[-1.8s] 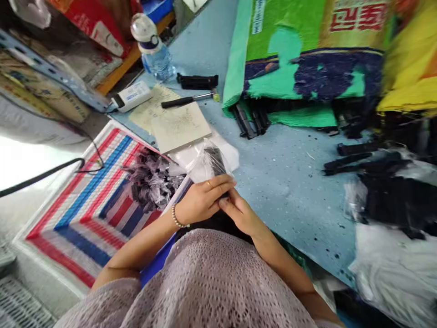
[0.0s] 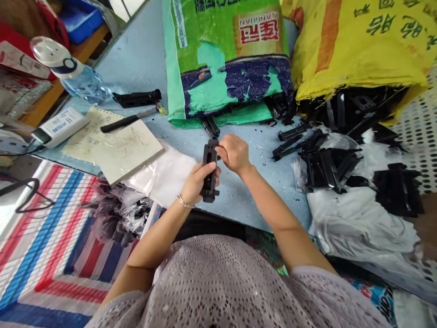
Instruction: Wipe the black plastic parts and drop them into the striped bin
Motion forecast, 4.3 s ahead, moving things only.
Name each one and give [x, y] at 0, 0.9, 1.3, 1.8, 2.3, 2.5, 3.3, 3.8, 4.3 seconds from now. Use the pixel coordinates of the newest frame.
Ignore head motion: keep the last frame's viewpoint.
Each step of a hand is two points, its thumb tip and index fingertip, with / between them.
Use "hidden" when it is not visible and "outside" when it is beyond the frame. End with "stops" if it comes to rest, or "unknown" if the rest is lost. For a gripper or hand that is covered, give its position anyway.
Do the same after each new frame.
black plastic part: [210, 170] [240, 192] stops
black plastic part: [211, 126] [202, 147] [208, 165] [211, 154] [227, 181] [227, 185] stops
black plastic part: hidden hidden hidden hidden hidden [235, 114] [204, 146] [216, 188] [236, 200]
black plastic part: hidden hidden hidden hidden hidden hidden [237, 120] [235, 119] [213, 162]
left hand: [215, 162]/[215, 166] [205, 152]/[203, 145] [208, 158]/[212, 163] [211, 149]/[209, 148] [224, 186]/[224, 170] [218, 167]/[216, 156] [204, 142]/[208, 147] [212, 182]/[209, 174] [219, 153]/[219, 152]
right hand: [215, 146]/[218, 149] [213, 145]/[214, 157] [215, 144]/[214, 147] [213, 182]/[215, 183] [224, 106]/[230, 105] [234, 127]/[235, 119] [213, 153]/[216, 160] [236, 118]/[243, 113] [222, 153]/[223, 151]

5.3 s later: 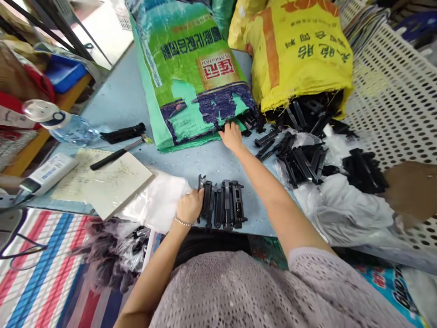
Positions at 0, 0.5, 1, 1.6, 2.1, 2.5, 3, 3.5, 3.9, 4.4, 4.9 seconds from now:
black plastic part: [238, 204] [238, 204] [238, 204] [245, 200] [251, 192] stops
black plastic part: [227, 204] [227, 204] [227, 204] [238, 194] stops
black plastic part: [206, 200] [219, 197] stops
black plastic part: hidden [209, 175] [193, 178] [207, 194] [202, 188] [203, 186] [170, 188] [172, 187] [173, 187] [164, 217] [171, 209]
clear plastic bag: hidden hidden hidden hidden hidden [168, 200] [161, 206] [160, 211] [155, 206] [145, 204] [164, 210]
left hand: [203, 192]/[198, 199] [203, 165]/[214, 165] [192, 170]/[192, 160] [207, 189]/[203, 183] [197, 197]/[192, 179] [170, 203]/[169, 207] [166, 206]/[156, 204] [166, 207]/[155, 204] [139, 210]/[148, 208] [139, 216]/[146, 194] [175, 243]/[185, 224]
right hand: [222, 131]/[227, 124] [221, 179]/[211, 196] [201, 183]/[209, 188] [239, 195]/[243, 177] [209, 212]/[209, 192] [209, 206]/[205, 198] [179, 207]/[172, 203] [178, 202]/[173, 200] [178, 202]/[175, 200] [180, 219]/[170, 233] [178, 234]/[183, 225]

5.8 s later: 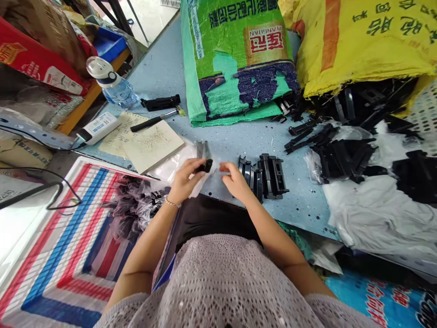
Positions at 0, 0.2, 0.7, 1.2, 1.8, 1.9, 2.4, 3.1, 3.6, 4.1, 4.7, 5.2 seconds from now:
black plastic part: [257, 183] [257, 183] [257, 183] [257, 183] [257, 183] [257, 183] [257, 183] [257, 183] [257, 183] [251, 182] [240, 173] [201, 155]
black plastic part: [246, 174] [246, 174] [246, 174] [246, 174] [234, 172] [228, 169] [198, 162] [205, 186] [170, 208] [157, 211] hidden hidden
black plastic part: [203, 159] [189, 154] [130, 216] [145, 208] hidden hidden hidden hidden hidden hidden hidden hidden
clear plastic bag: [201, 157] [193, 151] [137, 214] [148, 206] hidden hidden hidden hidden hidden hidden hidden hidden
clear plastic bag: hidden hidden hidden hidden [196, 169] [196, 169] [188, 172] [192, 169] [165, 197] [156, 206] hidden hidden
left hand: [205, 174]/[207, 162] [184, 161]/[181, 150] [129, 220]/[128, 215] [150, 200]/[145, 206] [198, 171]/[195, 175] [193, 170]/[190, 172] [184, 170]/[177, 171] [187, 184]/[198, 166] [172, 224]/[179, 208] [171, 223]/[169, 219] [195, 169]/[193, 173] [183, 169]/[186, 169]
right hand: [219, 178]/[213, 166] [207, 177]/[203, 163] [204, 180]/[201, 169] [232, 184]/[226, 178] [239, 181]/[241, 179] [239, 176]/[238, 175] [199, 169]/[198, 172] [209, 188]/[205, 188] [208, 198]/[200, 195] [256, 193]/[260, 193] [241, 183]/[236, 178] [201, 167]/[199, 169]

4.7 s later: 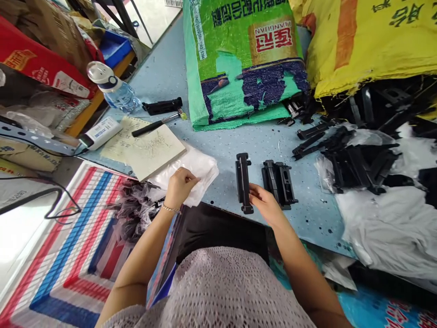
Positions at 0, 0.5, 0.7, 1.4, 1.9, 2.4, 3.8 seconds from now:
black plastic part: [272, 182] [272, 182] [272, 182] [272, 182] [272, 182] [272, 187] [207, 193]
black plastic part: [244, 182] [202, 164] [210, 166] [206, 174] [156, 221] hidden hidden
clear plastic bag: [199, 177] [193, 182] [190, 177] [202, 172] [160, 212] hidden hidden
left hand: [197, 177]/[195, 181] [183, 178]/[187, 178] [177, 178]/[186, 166] [207, 207]/[223, 191] [156, 229]/[159, 224] unknown
right hand: [245, 194]/[240, 187] [202, 176]/[201, 178] [213, 182]/[211, 182] [211, 188]/[214, 182] [194, 213]/[191, 212] [282, 179]/[264, 172] [219, 200]/[215, 197]

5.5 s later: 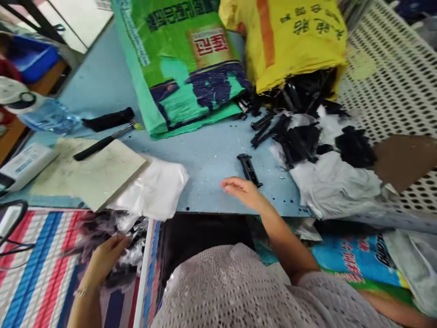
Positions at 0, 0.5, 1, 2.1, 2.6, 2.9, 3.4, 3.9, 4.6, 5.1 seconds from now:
black plastic part: [249, 170] [248, 173] [214, 168] [166, 185] [128, 214] [101, 268] hidden hidden hidden hidden
clear plastic bag: hidden [170, 183] [166, 187] [160, 190] [147, 197] [109, 258] hidden hidden hidden hidden
left hand: [133, 236]/[129, 243] [173, 191]/[175, 193] [162, 188]/[155, 191] [175, 218]/[182, 198] [157, 227]/[159, 211] [107, 265]/[97, 272] [114, 216]/[117, 212] [131, 198]/[133, 200] [93, 203]/[75, 205] [101, 208]/[72, 206]
right hand: [226, 188]/[220, 184] [258, 166]/[242, 161] [222, 173]/[215, 166] [181, 188]/[178, 188] [177, 191]/[171, 190] [159, 203]/[148, 197] [153, 202]/[144, 196] [151, 199]/[141, 192] [135, 216]/[125, 204] [150, 204]/[145, 196]

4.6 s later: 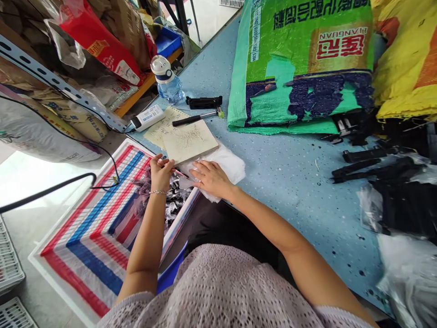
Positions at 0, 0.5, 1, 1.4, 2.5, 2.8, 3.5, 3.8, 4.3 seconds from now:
green woven sack: [302, 47] [302, 47] [302, 47] [314, 36] [317, 30] [335, 33] [395, 53] stops
bunch of black plastic parts: hidden hidden hidden hidden [274, 117] [274, 143] [275, 148] [287, 138] [310, 144]
black plastic part: hidden hidden hidden hidden hidden hidden [309, 172] [327, 180] [270, 193]
left hand: [174, 160]/[162, 156] [175, 166]/[162, 156] [286, 133]/[287, 125] [285, 114]/[292, 103] [289, 81]/[278, 80] [294, 115]/[283, 105] [279, 190]/[287, 169] [314, 160]/[316, 144] [280, 194]/[269, 175]
right hand: [193, 185]/[190, 172] [210, 182]/[208, 173] [299, 152]/[293, 145] [316, 115]/[304, 108] [304, 97]/[308, 92] [300, 125]/[302, 116] [315, 173]/[306, 174] [334, 187]/[322, 179] [284, 184]/[280, 180]

